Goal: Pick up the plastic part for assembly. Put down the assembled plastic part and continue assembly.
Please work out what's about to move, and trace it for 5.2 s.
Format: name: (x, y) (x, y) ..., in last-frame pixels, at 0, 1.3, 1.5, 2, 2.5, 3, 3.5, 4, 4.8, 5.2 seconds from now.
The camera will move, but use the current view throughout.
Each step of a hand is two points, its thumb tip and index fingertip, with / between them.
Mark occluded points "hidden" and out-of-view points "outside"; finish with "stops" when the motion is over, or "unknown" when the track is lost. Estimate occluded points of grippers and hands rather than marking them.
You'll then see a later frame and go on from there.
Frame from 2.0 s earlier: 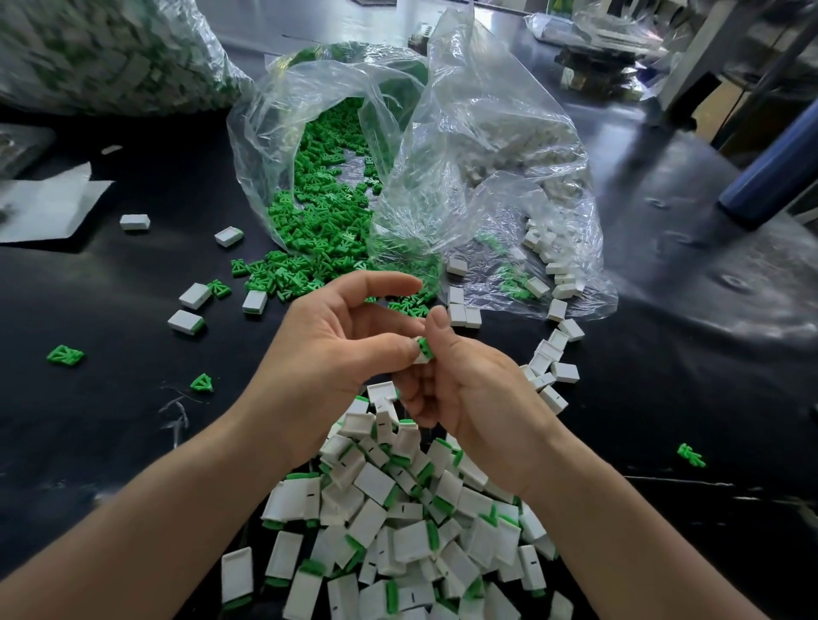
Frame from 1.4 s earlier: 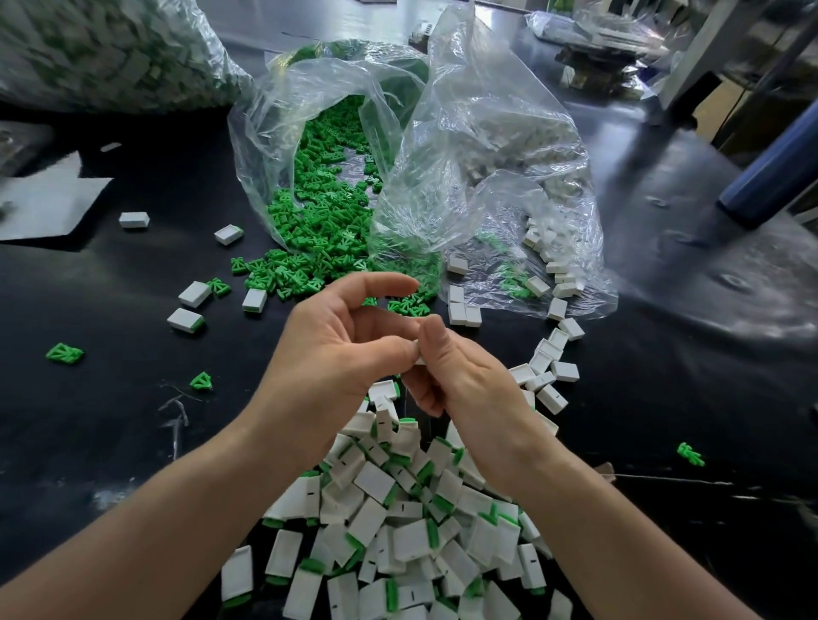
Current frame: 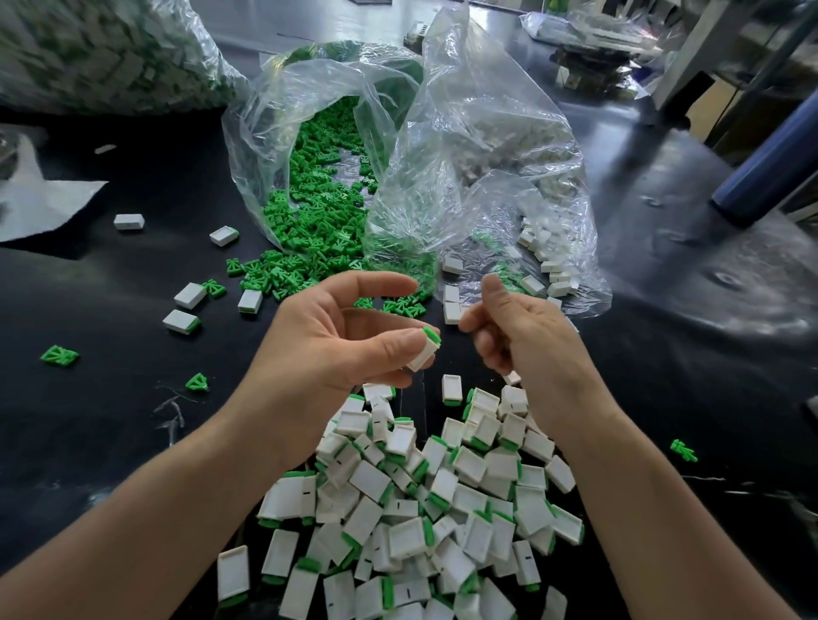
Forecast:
white plastic housing: (421, 350) (344, 406) (344, 406) (344, 406) (344, 406) (344, 406) (344, 406) hidden hidden hidden
white plastic housing: hidden (444, 312) (420, 324) (391, 326) (395, 329) (397, 326) (405, 336) (406, 337) (406, 340) (407, 366)
green plastic clip: hidden (419, 337) (419, 337) (419, 337) (428, 346) (433, 335) (440, 318) (458, 311) (417, 335) (419, 364)
left hand: (426, 350)/(424, 288) (410, 329)/(412, 304) (419, 332)/(407, 290) (397, 323)/(394, 287) (402, 326)/(401, 290) (404, 340)/(402, 291) (410, 346)/(409, 294) (411, 348)/(412, 300) (423, 352)/(415, 300) (417, 371)/(425, 309)
right hand: (481, 272)/(461, 328) (426, 319)/(439, 306) (397, 337)/(416, 318) (413, 322)/(416, 306) (409, 338)/(399, 317) (434, 318)/(442, 324) (433, 324)/(427, 303) (431, 316)/(437, 311) (411, 333)/(409, 357) (414, 359)/(438, 387)

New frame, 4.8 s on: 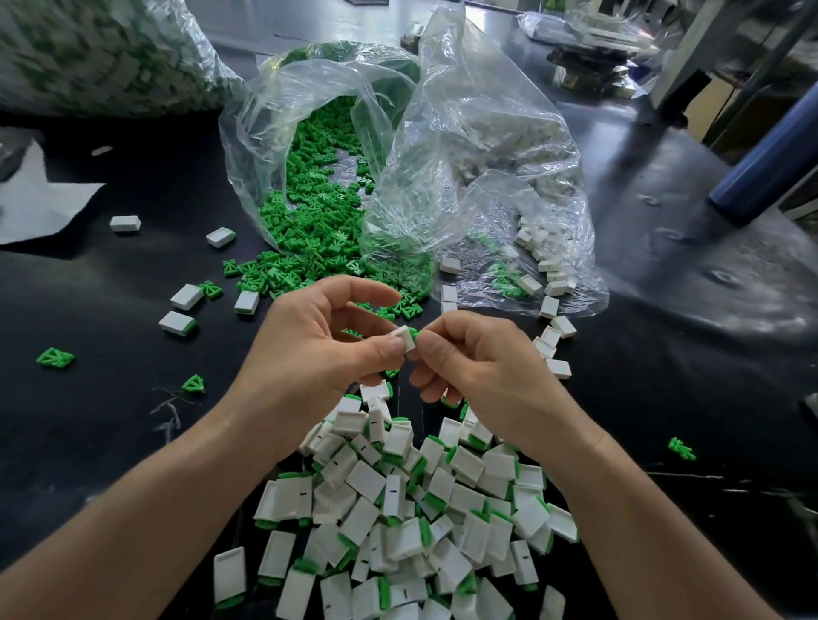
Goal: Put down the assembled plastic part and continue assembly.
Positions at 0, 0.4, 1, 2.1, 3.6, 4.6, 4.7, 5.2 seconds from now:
white plastic housing: (401, 340) (403, 366) (399, 393) (416, 349) (412, 346) (411, 354) (412, 354) hidden
green plastic clip: (413, 335) (415, 364) hidden (429, 345) (418, 344) (412, 348) (411, 347) hidden
left hand: (418, 352)/(411, 300) (413, 371)/(421, 308) (410, 397)/(440, 322) (423, 362)/(425, 294) (416, 351)/(425, 291) (409, 351)/(421, 293) (422, 355)/(422, 291) (413, 356)/(420, 293)
right hand: (407, 333)/(405, 357) (411, 359)/(434, 387) (399, 383)/(416, 398) (430, 301)/(398, 364) (422, 312)/(386, 361) (417, 321)/(371, 365) (417, 319)/(369, 351) (416, 318)/(378, 349)

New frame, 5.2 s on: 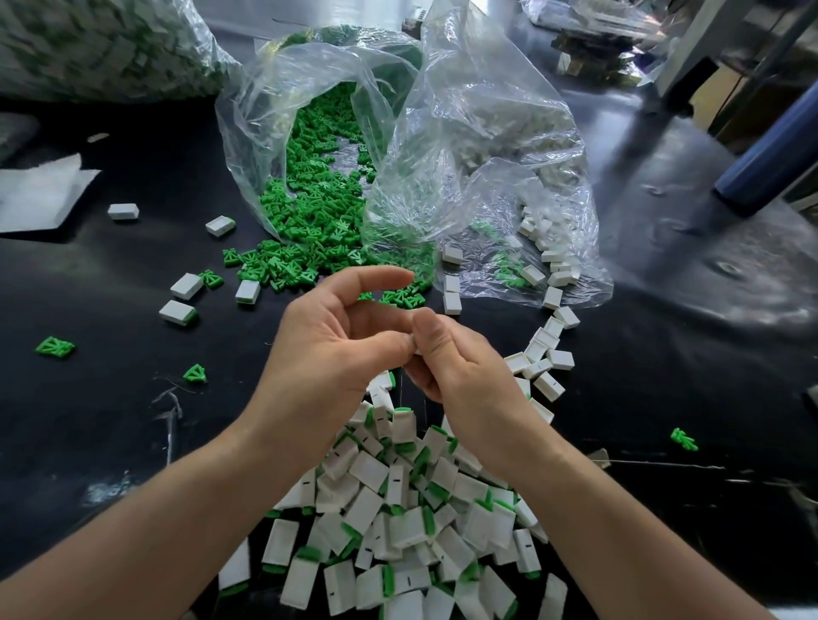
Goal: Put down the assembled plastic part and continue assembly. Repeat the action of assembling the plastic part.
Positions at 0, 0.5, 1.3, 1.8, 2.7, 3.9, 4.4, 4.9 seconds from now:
white plastic housing: (451, 303) (451, 303) (451, 303) (451, 303) (463, 327) (384, 297) (406, 317) (411, 321)
green plastic clip: hidden hidden hidden (389, 358) (389, 358) (414, 351) (421, 308) (422, 320)
left hand: (417, 345)/(425, 281) (417, 347)/(425, 281) (480, 385)/(466, 321) (393, 298)/(395, 270) (392, 306)/(398, 280) (388, 313)/(392, 288) (412, 325)/(420, 309) (419, 327)/(422, 308)
right hand: (420, 307)/(381, 339) (418, 307)/(372, 331) (457, 287)/(456, 327) (443, 314)/(432, 266) (451, 324)/(448, 298) (404, 350)/(402, 342) (420, 307)/(422, 301) (414, 322)/(403, 331)

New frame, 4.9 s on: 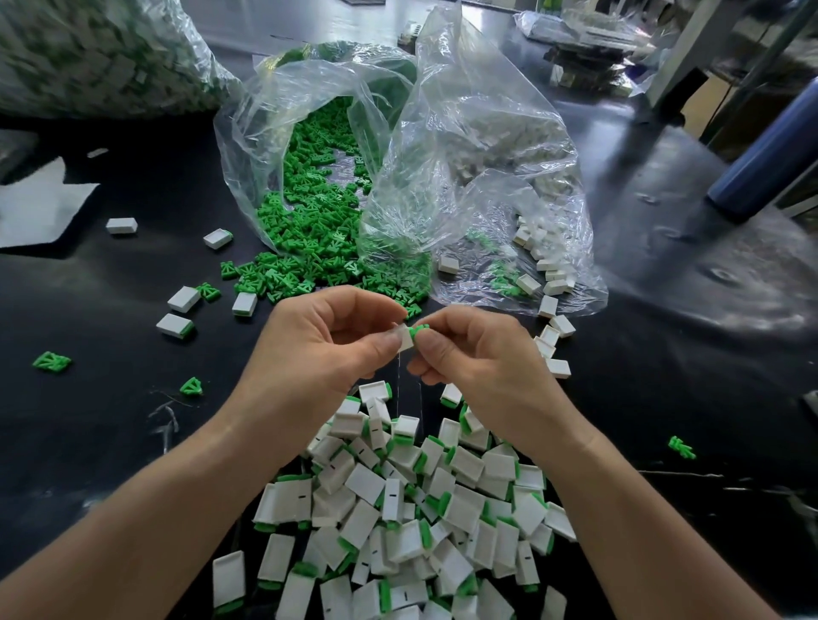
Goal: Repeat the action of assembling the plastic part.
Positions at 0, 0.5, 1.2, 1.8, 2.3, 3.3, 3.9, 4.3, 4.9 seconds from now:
left hand: (414, 339)/(416, 319) (411, 359)/(412, 311) (417, 354)/(419, 296) (420, 353)/(424, 301) (417, 346)/(424, 294) (413, 350)/(423, 301) (413, 357)/(417, 293) (417, 365)/(417, 295) (411, 366)/(416, 293)
right hand: (409, 334)/(398, 342) (407, 336)/(418, 368) (434, 295)/(418, 365) (429, 302)/(385, 367) (430, 299)/(383, 364) (414, 315)/(388, 378) (410, 323)/(371, 355) (403, 318)/(367, 342) (400, 320)/(364, 335)

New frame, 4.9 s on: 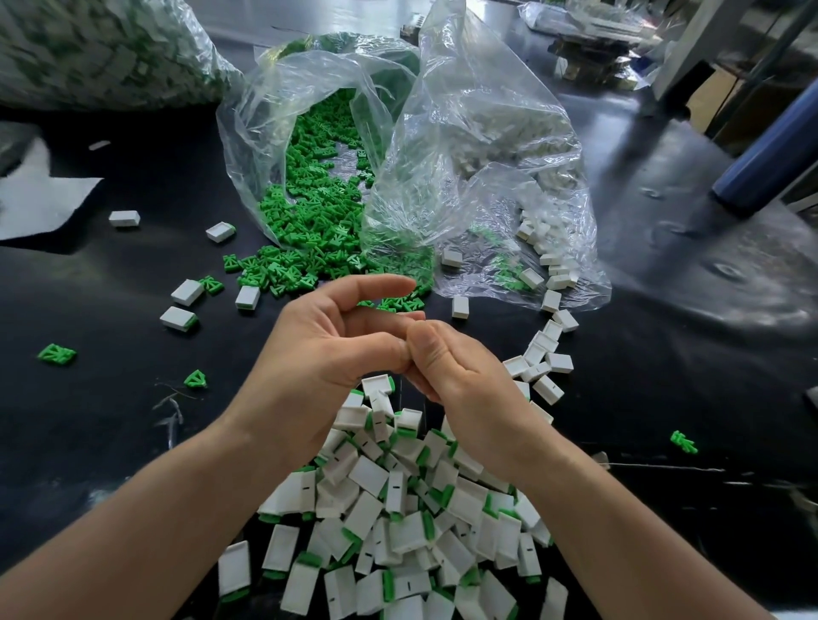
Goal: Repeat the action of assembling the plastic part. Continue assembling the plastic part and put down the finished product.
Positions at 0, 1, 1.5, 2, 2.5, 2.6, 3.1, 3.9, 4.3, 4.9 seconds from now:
white plastic housing: (460, 307) (460, 307) (462, 316) (406, 333) (381, 324) (381, 323) (387, 323) (400, 329) (403, 334) (404, 344)
green plastic clip: hidden hidden hidden hidden (413, 304) (413, 304) (435, 334) (419, 318) (416, 329) (414, 340)
left hand: (415, 359)/(420, 287) (421, 343)/(431, 313) (408, 334)/(414, 308) (421, 348)/(422, 303) (400, 335)/(406, 294) (398, 336)/(404, 294) (401, 333)/(417, 307) (413, 336)/(414, 303) (415, 341)/(415, 303) (416, 353)/(419, 296)
right hand: (404, 314)/(368, 328) (471, 303)/(469, 295) (456, 313)/(454, 295) (407, 320)/(395, 350) (426, 307)/(419, 282) (419, 316)/(413, 264) (414, 331)/(424, 319) (417, 319)/(419, 311) (413, 329)/(415, 324) (413, 334)/(423, 363)

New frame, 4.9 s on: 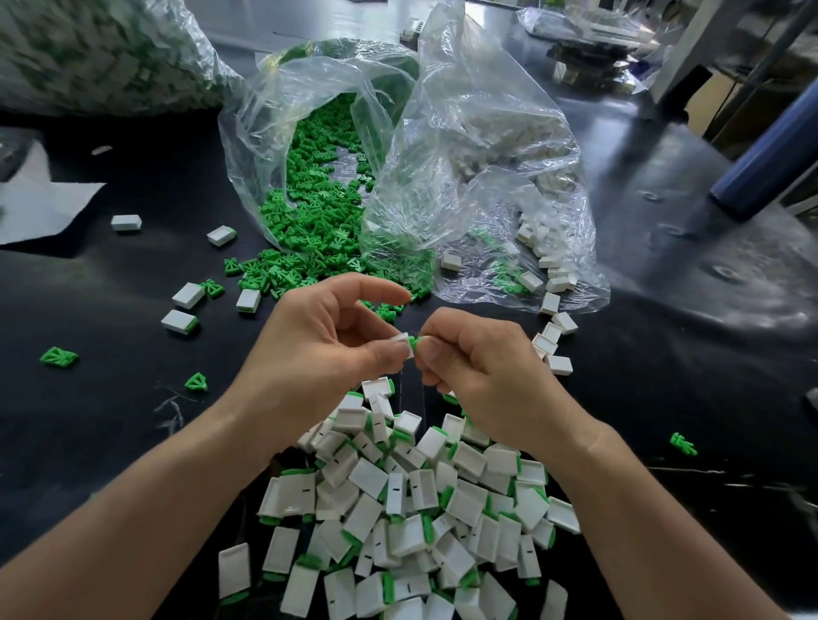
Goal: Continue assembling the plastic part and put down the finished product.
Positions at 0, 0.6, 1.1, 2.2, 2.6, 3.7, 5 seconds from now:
white plastic housing: (401, 346) (405, 348) (413, 334) (410, 355) (410, 356) (411, 360) (404, 447)
green plastic clip: (413, 343) (419, 336) (425, 330) (412, 346) hidden hidden (423, 439)
left hand: (415, 356)/(418, 299) (424, 365)/(428, 289) (421, 346)/(426, 284) (409, 348)/(424, 292) (422, 358)/(427, 296) (420, 366)/(415, 294) (413, 329)/(420, 308)
right hand: (412, 337)/(422, 366) (415, 350)/(423, 373) (434, 297)/(376, 373) (411, 317)/(381, 379) (415, 323)/(375, 363) (412, 309)/(371, 353) (538, 274)/(533, 273)

